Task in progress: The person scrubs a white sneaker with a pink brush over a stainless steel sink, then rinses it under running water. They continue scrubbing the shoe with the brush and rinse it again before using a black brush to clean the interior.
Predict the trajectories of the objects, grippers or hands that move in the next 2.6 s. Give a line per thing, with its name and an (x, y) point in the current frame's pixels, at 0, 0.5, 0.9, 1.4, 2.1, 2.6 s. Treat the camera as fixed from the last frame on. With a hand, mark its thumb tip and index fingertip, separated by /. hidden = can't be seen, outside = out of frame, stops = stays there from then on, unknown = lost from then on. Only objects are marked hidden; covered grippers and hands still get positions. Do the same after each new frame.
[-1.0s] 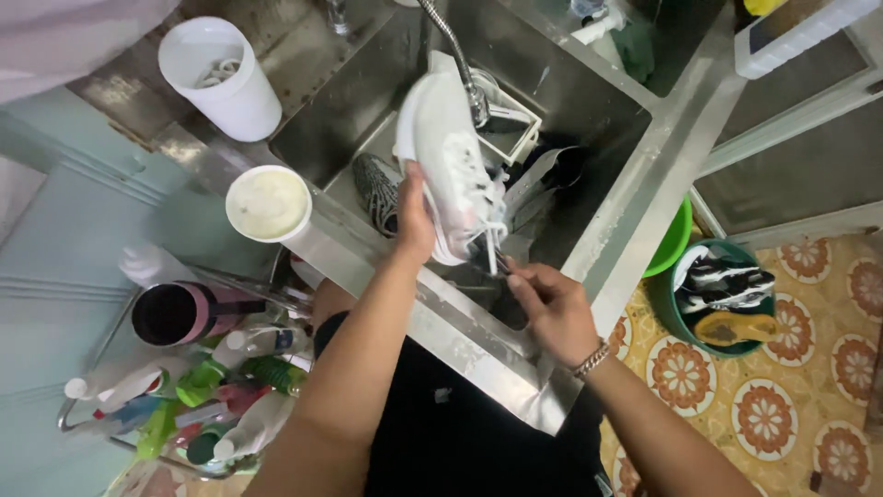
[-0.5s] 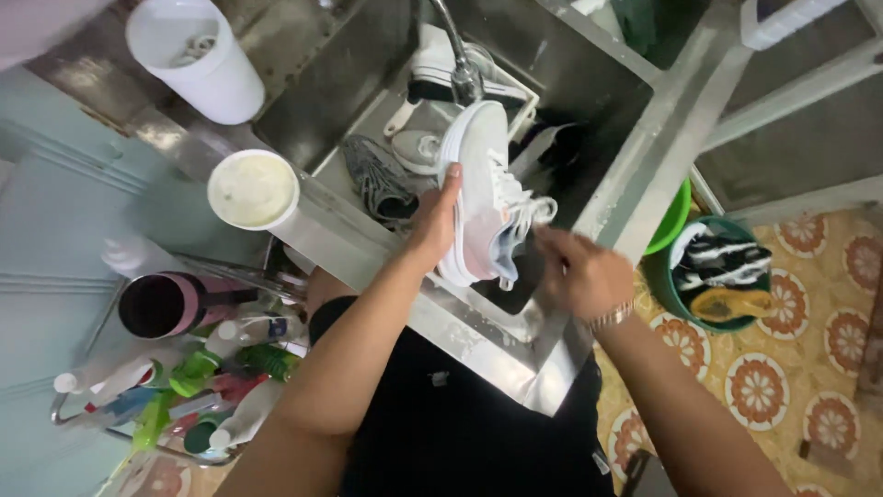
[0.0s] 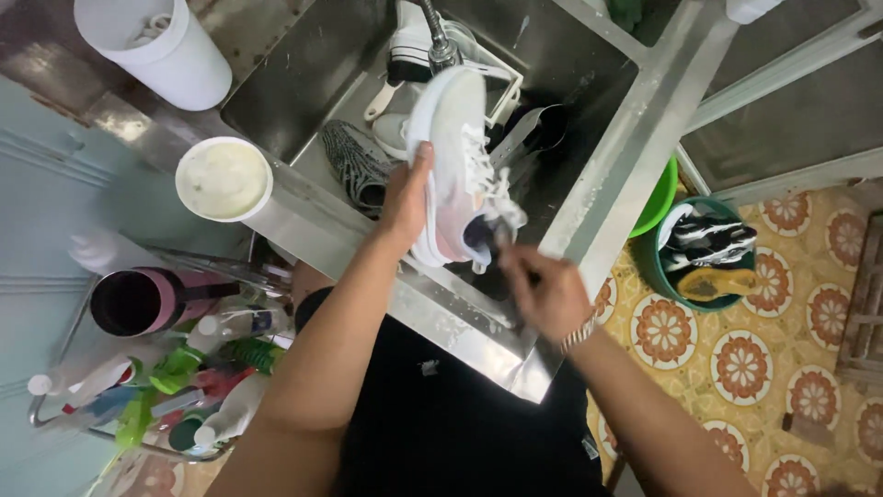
black brush: (494, 237) (528, 223) (511, 236) (497, 264) (489, 260) (499, 247)
left hand: (425, 151)/(451, 169) (433, 149)/(460, 169) (436, 150)/(467, 160) (431, 152)/(453, 169) (421, 148)/(433, 173) (425, 144)/(450, 163)
right hand: (512, 259)/(511, 249) (538, 246)/(533, 236) (531, 254)/(529, 251) (525, 299)/(521, 288) (513, 290)/(506, 278) (514, 258)/(513, 252)

